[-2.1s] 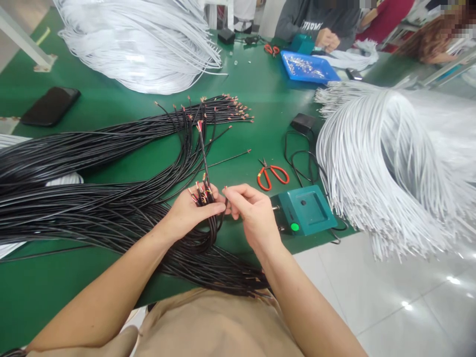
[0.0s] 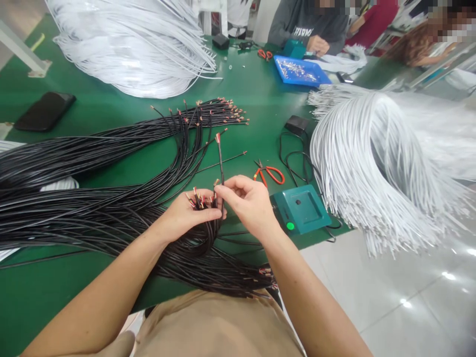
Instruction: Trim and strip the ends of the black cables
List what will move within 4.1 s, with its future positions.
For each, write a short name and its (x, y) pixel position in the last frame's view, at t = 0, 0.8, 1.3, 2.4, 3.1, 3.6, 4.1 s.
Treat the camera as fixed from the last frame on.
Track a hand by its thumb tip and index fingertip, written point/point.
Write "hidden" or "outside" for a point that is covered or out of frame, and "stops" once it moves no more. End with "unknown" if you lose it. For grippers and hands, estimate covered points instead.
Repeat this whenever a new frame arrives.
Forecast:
bunch of black cables: (210, 214) (198, 205) (196, 205) (194, 215) (192, 215) (193, 216) (195, 217)
red-handled scissors: (266, 174) (266, 174) (266, 174) (264, 176) (242, 201) (230, 215) (234, 216)
left hand: (223, 211)/(220, 211) (209, 190)/(197, 190) (208, 187)/(195, 189) (210, 193)/(207, 204) (210, 193)/(217, 196) (211, 195)/(212, 205) (212, 198)/(215, 204)
right hand: (215, 186)/(222, 195) (204, 228)/(211, 239) (205, 229)/(206, 240) (266, 176)/(271, 169) (223, 198)/(239, 202) (216, 219)/(241, 216) (219, 218)/(245, 219)

